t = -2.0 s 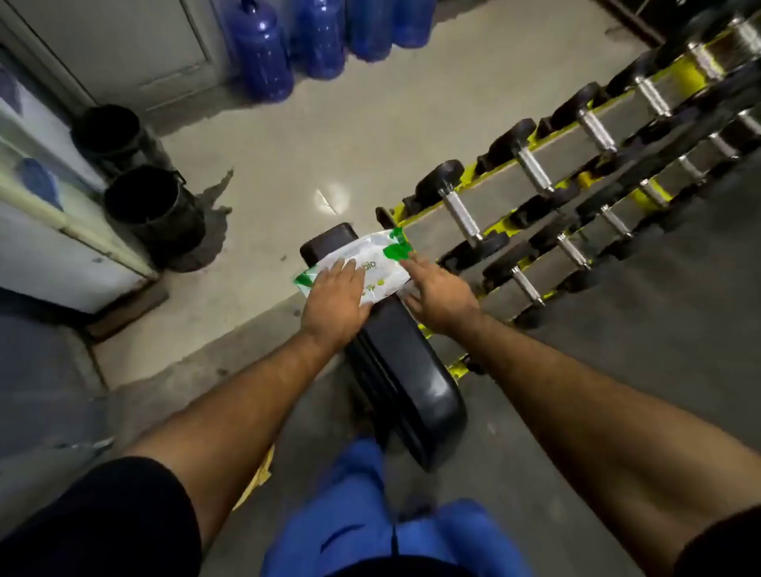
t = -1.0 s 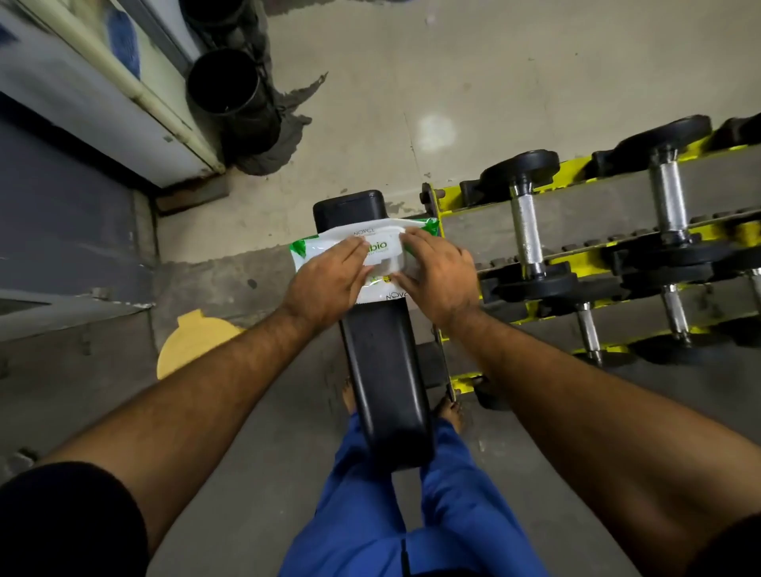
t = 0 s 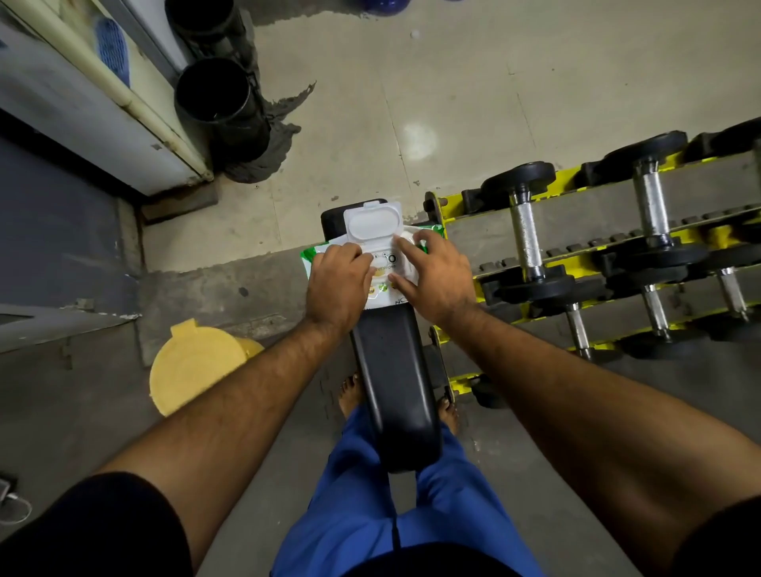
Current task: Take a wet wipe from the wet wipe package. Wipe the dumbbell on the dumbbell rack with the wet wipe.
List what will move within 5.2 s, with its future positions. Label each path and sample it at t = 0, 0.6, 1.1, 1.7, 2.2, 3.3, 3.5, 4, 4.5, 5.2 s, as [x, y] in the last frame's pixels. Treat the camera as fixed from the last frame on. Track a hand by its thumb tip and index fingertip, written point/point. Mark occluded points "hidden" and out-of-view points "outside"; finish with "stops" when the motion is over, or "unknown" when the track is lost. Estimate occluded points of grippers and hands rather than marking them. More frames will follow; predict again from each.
white wet wipe: hidden hidden hidden hidden [350, 245] [469, 339] [490, 376] [611, 462] [737, 406] [692, 298]
left hand: [371, 268]/[363, 271] [376, 266]/[371, 272] [383, 261]/[379, 269] [379, 267]/[377, 271] [335, 231]/[336, 236] [445, 325]/[451, 318] [454, 353]/[453, 359] [621, 483]/[620, 454] [750, 396]/[728, 377] [674, 292]/[676, 281]
right hand: [393, 276]/[402, 238] [391, 277]/[400, 237] [392, 275]/[400, 237] [392, 277]/[401, 236] [377, 276]/[391, 233] [493, 345]/[489, 333] [520, 369]/[540, 394] [623, 448]/[590, 442] outside/[737, 391] [697, 291]/[683, 283]

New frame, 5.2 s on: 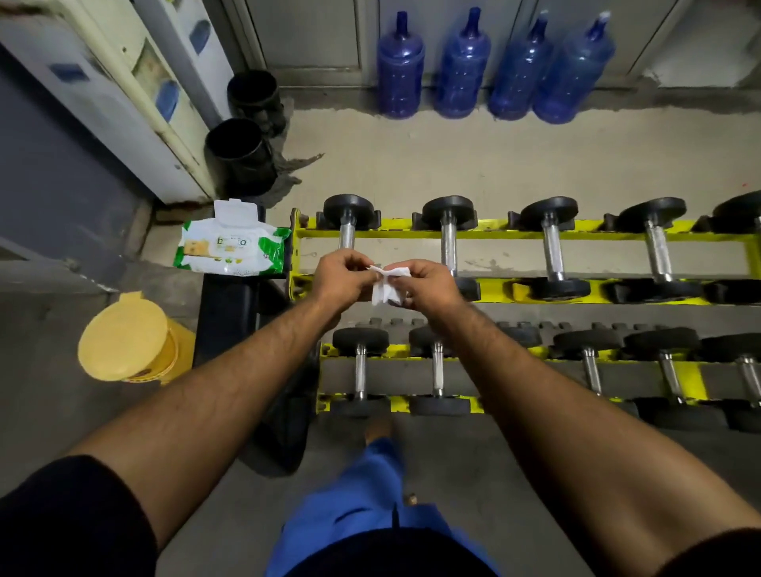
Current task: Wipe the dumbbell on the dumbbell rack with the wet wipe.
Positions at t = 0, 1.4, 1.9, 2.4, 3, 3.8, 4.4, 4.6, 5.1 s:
white wet wipe: [389, 285] [338, 230] [336, 236] [334, 245] [335, 239] [335, 251] [335, 254] [338, 229] [343, 232]
left hand: [374, 277]/[372, 267] [360, 277]/[347, 278] stops
right hand: [392, 281]/[385, 274] [354, 251]/[336, 234] [357, 250]/[332, 243] [353, 254]/[331, 241] [355, 246]/[334, 239] [350, 270]/[331, 263] [351, 275]/[332, 268] [354, 243]/[335, 240] [359, 241]/[339, 238]

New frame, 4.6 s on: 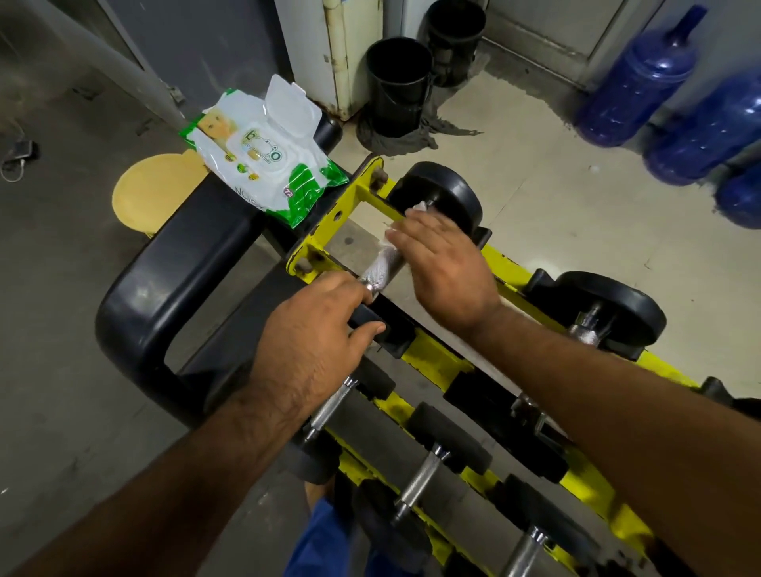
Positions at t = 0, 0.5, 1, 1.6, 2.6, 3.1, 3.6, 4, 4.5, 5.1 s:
white wet wipe: [409, 219] [413, 229] [403, 240] hidden hidden hidden hidden hidden hidden hidden
left hand: [384, 324]/[370, 304] [374, 317]/[369, 297] [369, 320]/[360, 296] [382, 329]/[365, 303] [367, 325]/[354, 296] [367, 321]/[355, 296] [364, 319]/[352, 293] [360, 320]/[352, 293] [353, 319]/[352, 295] [349, 318]/[352, 290]
right hand: [418, 256]/[394, 232] [426, 258]/[401, 234] [417, 267]/[392, 248] [417, 249]/[406, 242] [385, 295]/[375, 296] [395, 265]/[388, 270] [420, 253]/[402, 242] [403, 271]/[388, 264] [384, 283]/[388, 293] [401, 293]/[374, 279]

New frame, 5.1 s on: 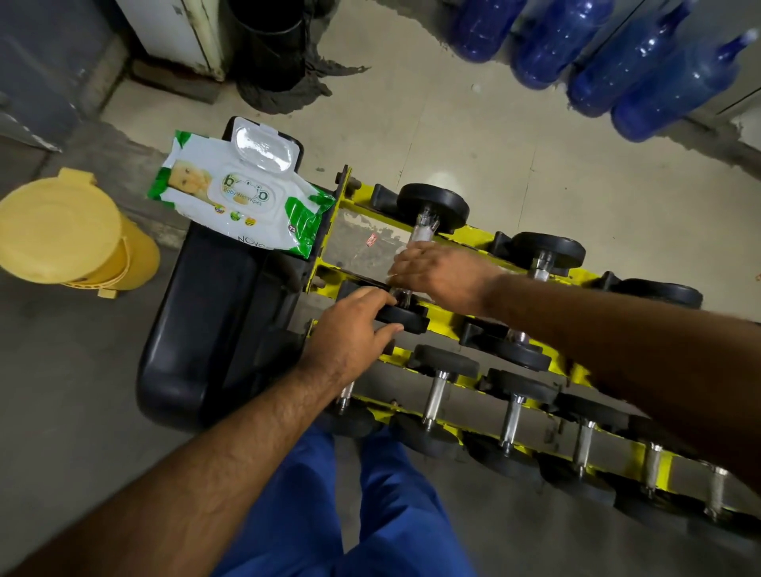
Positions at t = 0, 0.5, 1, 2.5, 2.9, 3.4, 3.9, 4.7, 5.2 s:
white wet wipe: hidden hidden hidden [411, 210] [404, 233] [409, 218] [410, 218] hidden hidden
left hand: [401, 322]/[392, 300] [373, 322]/[373, 288] [377, 323]/[378, 301] [418, 311]/[404, 295] [418, 311]/[404, 294] [414, 308]/[408, 296] [401, 308]/[401, 284] [412, 308]/[406, 292] [413, 307]/[408, 292]
right hand: [418, 286]/[391, 281] [437, 262]/[404, 248] [442, 263]/[413, 245] [428, 239]/[405, 221] [414, 263]/[390, 250] [422, 255]/[394, 241] [431, 242]/[403, 231] [423, 272]/[395, 266] [417, 263]/[395, 265]

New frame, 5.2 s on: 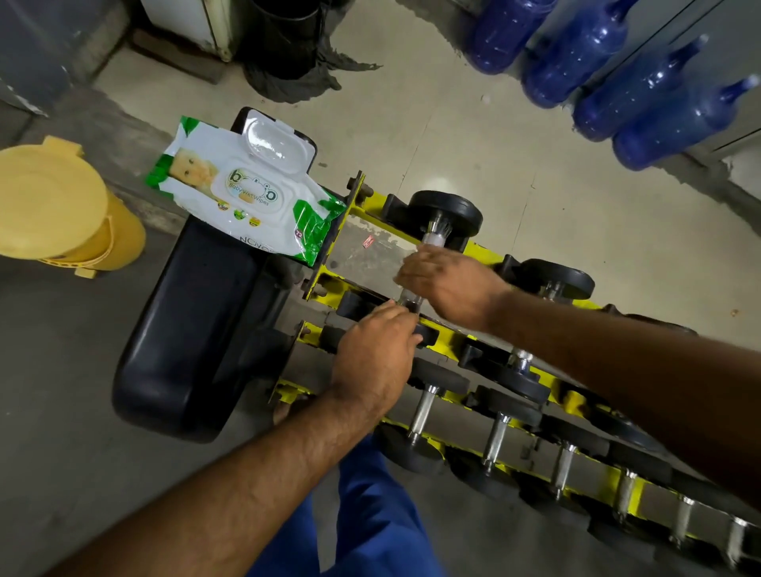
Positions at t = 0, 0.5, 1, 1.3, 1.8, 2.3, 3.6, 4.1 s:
white wet wipe: hidden hidden hidden hidden hidden hidden [539, 360] [574, 368]
left hand: [420, 330]/[415, 312] [421, 344]/[415, 327] [421, 357]/[418, 330] [422, 358]/[418, 329] [417, 351]/[412, 326] [416, 333]/[411, 310] [509, 373]/[498, 340] [552, 403]/[546, 384]
right hand: [427, 283]/[402, 281] [425, 277]/[403, 280] [409, 301]/[404, 310] [420, 290]/[404, 297] [423, 275]/[406, 277] [417, 294]/[400, 293] [553, 351]/[533, 342] [589, 377]/[576, 350]

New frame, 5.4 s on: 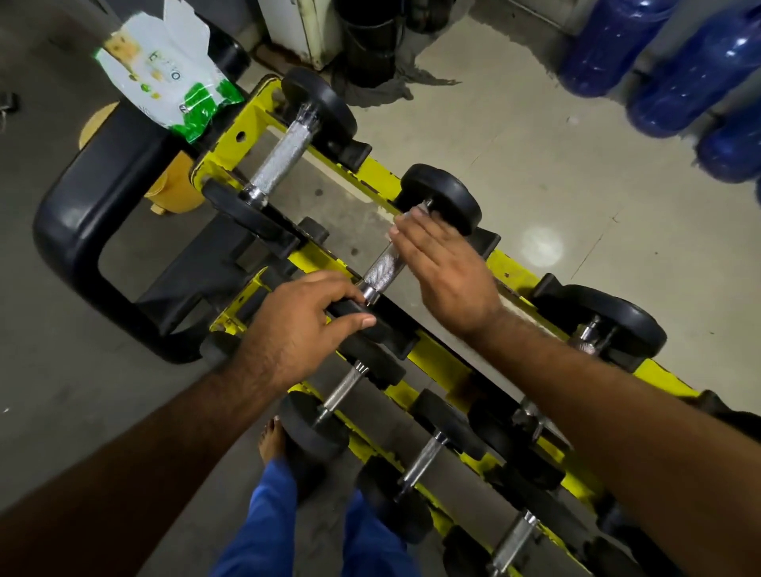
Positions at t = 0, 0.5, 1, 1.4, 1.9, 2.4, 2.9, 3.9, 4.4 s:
white wet wipe: [410, 218] [409, 219] [377, 257] [404, 226] [381, 253] [380, 259] [421, 219] stops
black dumbbell with chrome handle: [392, 259] [391, 258] [395, 252] [395, 254] [399, 254] [403, 261] [405, 265] [412, 267] [413, 269]
left hand: [373, 319]/[364, 306] [372, 314]/[363, 301] [371, 319]/[360, 296] [372, 318]/[360, 299] [375, 324]/[362, 301] [377, 328]/[369, 307] [380, 331]/[374, 308] [374, 328]/[375, 297] [374, 329]/[377, 298]
right hand: [421, 260]/[397, 229] [433, 252]/[409, 216] [384, 300]/[363, 277] [410, 260]/[388, 233] [394, 281]/[374, 261] [379, 309]/[363, 279] [423, 264]/[401, 235] [423, 256]/[411, 241] [424, 251]/[411, 241]

